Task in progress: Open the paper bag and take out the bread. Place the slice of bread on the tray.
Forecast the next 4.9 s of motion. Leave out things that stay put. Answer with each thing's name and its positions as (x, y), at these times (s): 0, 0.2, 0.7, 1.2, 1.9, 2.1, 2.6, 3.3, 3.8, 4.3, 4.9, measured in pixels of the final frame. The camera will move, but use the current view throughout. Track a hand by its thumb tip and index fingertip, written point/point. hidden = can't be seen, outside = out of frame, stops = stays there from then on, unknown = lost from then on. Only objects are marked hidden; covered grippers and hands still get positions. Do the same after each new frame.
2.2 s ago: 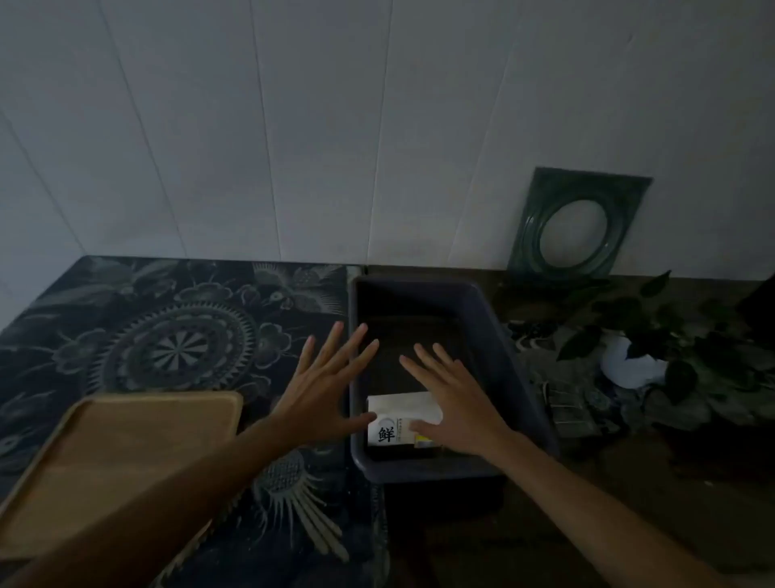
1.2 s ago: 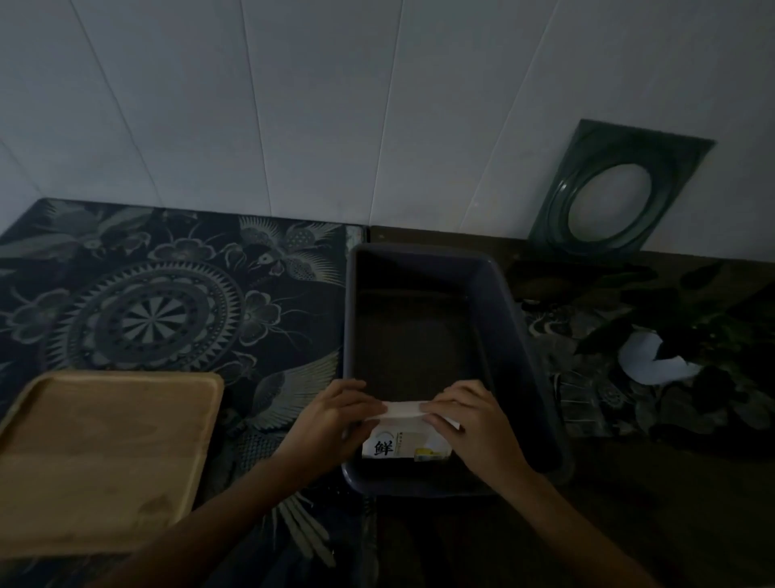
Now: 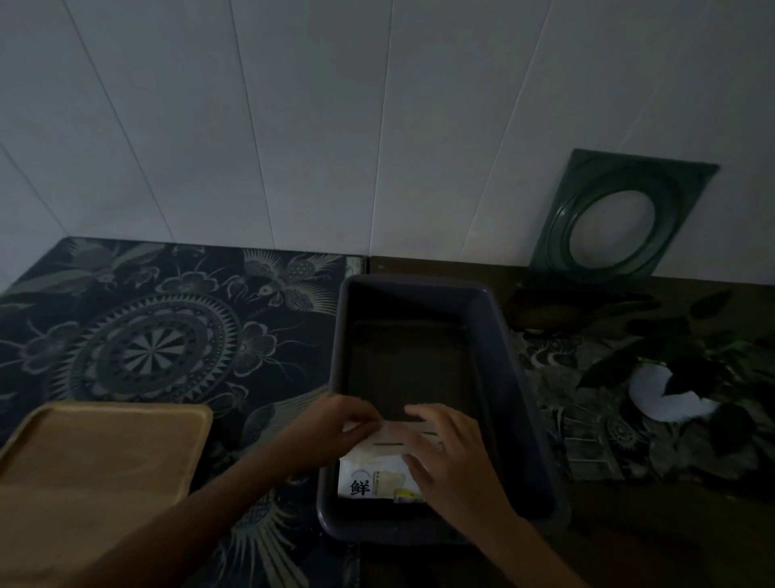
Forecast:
white paper bag: (380, 464) (379, 461) (388, 459) (385, 466) (380, 454) (382, 460) (386, 462) (377, 459) (393, 466) (403, 458) (403, 458)
stack of bread slices: hidden hidden (390, 466) (390, 466) hidden hidden hidden (376, 440) (413, 401) (417, 321) (260, 351)
left hand: (379, 420)/(385, 422) (379, 408)/(387, 406) (381, 389)/(388, 394) (363, 379)/(374, 386) (374, 398)/(378, 380) (371, 395)/(367, 370) (374, 399)/(368, 373) (377, 389)/(370, 363) (373, 393)/(378, 368) (388, 382)/(384, 305) (229, 372)/(235, 336)
right hand: (408, 464)/(394, 429) (407, 466)/(397, 453) (407, 550)/(396, 528) (421, 585)/(409, 563) (355, 460)/(360, 430) (350, 479)/(363, 423) (353, 476)/(366, 425) (391, 451)/(372, 401) (418, 414)/(409, 345) (435, 316)/(426, 270) (276, 337)/(280, 306)

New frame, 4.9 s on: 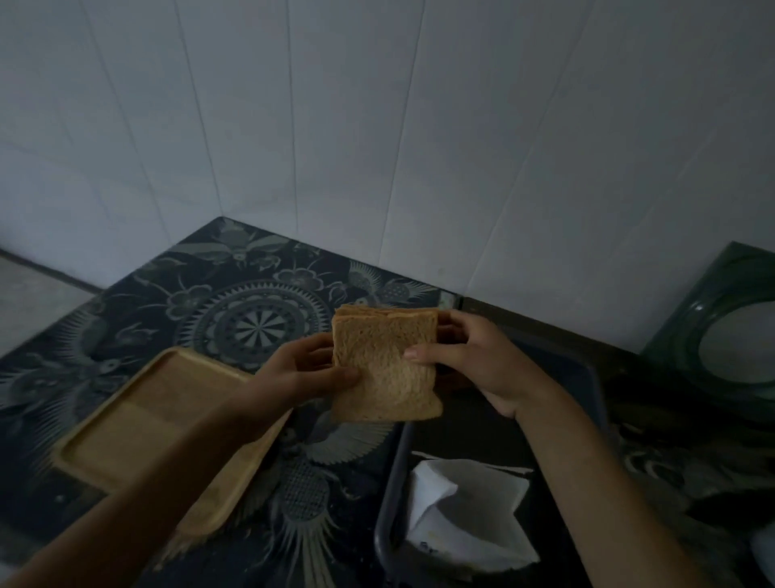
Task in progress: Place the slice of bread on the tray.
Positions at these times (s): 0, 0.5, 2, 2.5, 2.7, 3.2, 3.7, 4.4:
stack of bread slices: (385, 364) (246, 404) (206, 468) (202, 475) stops
slice of bread: hidden hidden hidden (187, 450) (162, 435) (118, 429) (115, 432) (117, 436)
left hand: (355, 375)/(363, 343) (218, 399)/(233, 390) (179, 460)/(183, 458) (161, 452)/(166, 462) (139, 439)/(143, 441) (93, 427)/(105, 419) (85, 417)/(75, 432) (82, 417)/(67, 438)
right hand: (408, 356)/(410, 328) (252, 396)/(276, 390) (219, 472)/(230, 464) (195, 436)/(209, 434) (171, 422)/(190, 418) (122, 427)/(136, 424) (132, 434)/(144, 434) (133, 428)/(160, 431)

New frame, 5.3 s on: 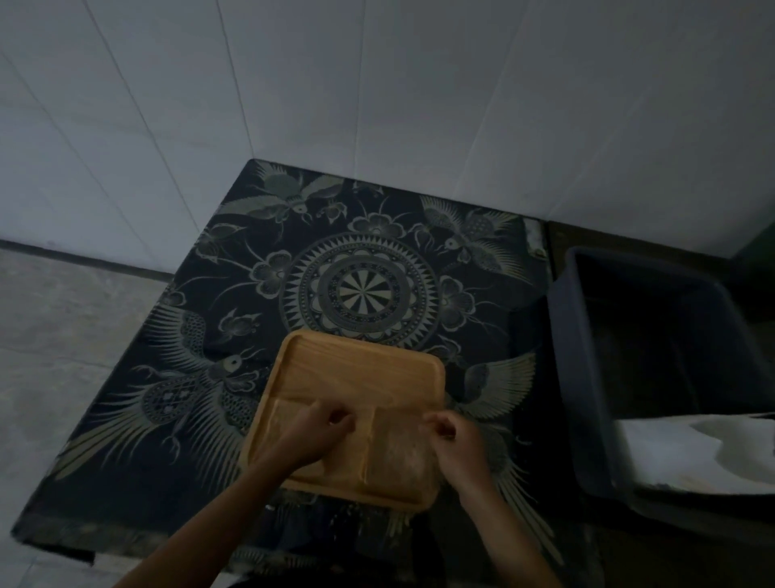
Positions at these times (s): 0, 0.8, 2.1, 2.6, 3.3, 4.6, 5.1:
slice of bread: hidden (399, 447) (317, 369) (318, 378) (316, 374) stops
left hand: (354, 416)/(354, 428) (375, 451)/(374, 431) (286, 365)/(287, 345) (286, 357)/(287, 346) (288, 360)/(289, 346) (361, 463)/(362, 445) (363, 454)/(363, 447)
right hand: (424, 425)/(420, 421) (422, 451)/(423, 446) (333, 362)/(341, 357) (333, 372)/(344, 361) (355, 372)/(362, 356) (412, 459)/(420, 446) (414, 457)/(422, 447)

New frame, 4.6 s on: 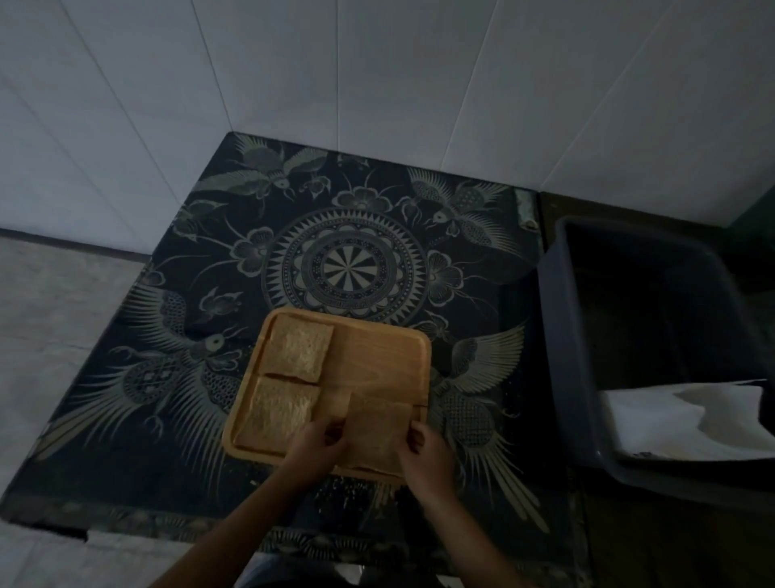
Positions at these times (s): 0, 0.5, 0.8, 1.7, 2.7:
slice of bread: (377, 432) (377, 431) (382, 418) (386, 363) (389, 363)
left hand: (345, 439)/(348, 421) (348, 429)/(348, 423) (357, 415)/(355, 413) (359, 361)/(363, 357) (362, 359)/(363, 342)
right hand: (397, 433)/(406, 421) (400, 431)/(409, 422) (408, 410)/(415, 405) (407, 353)/(412, 354) (425, 357)/(426, 350)

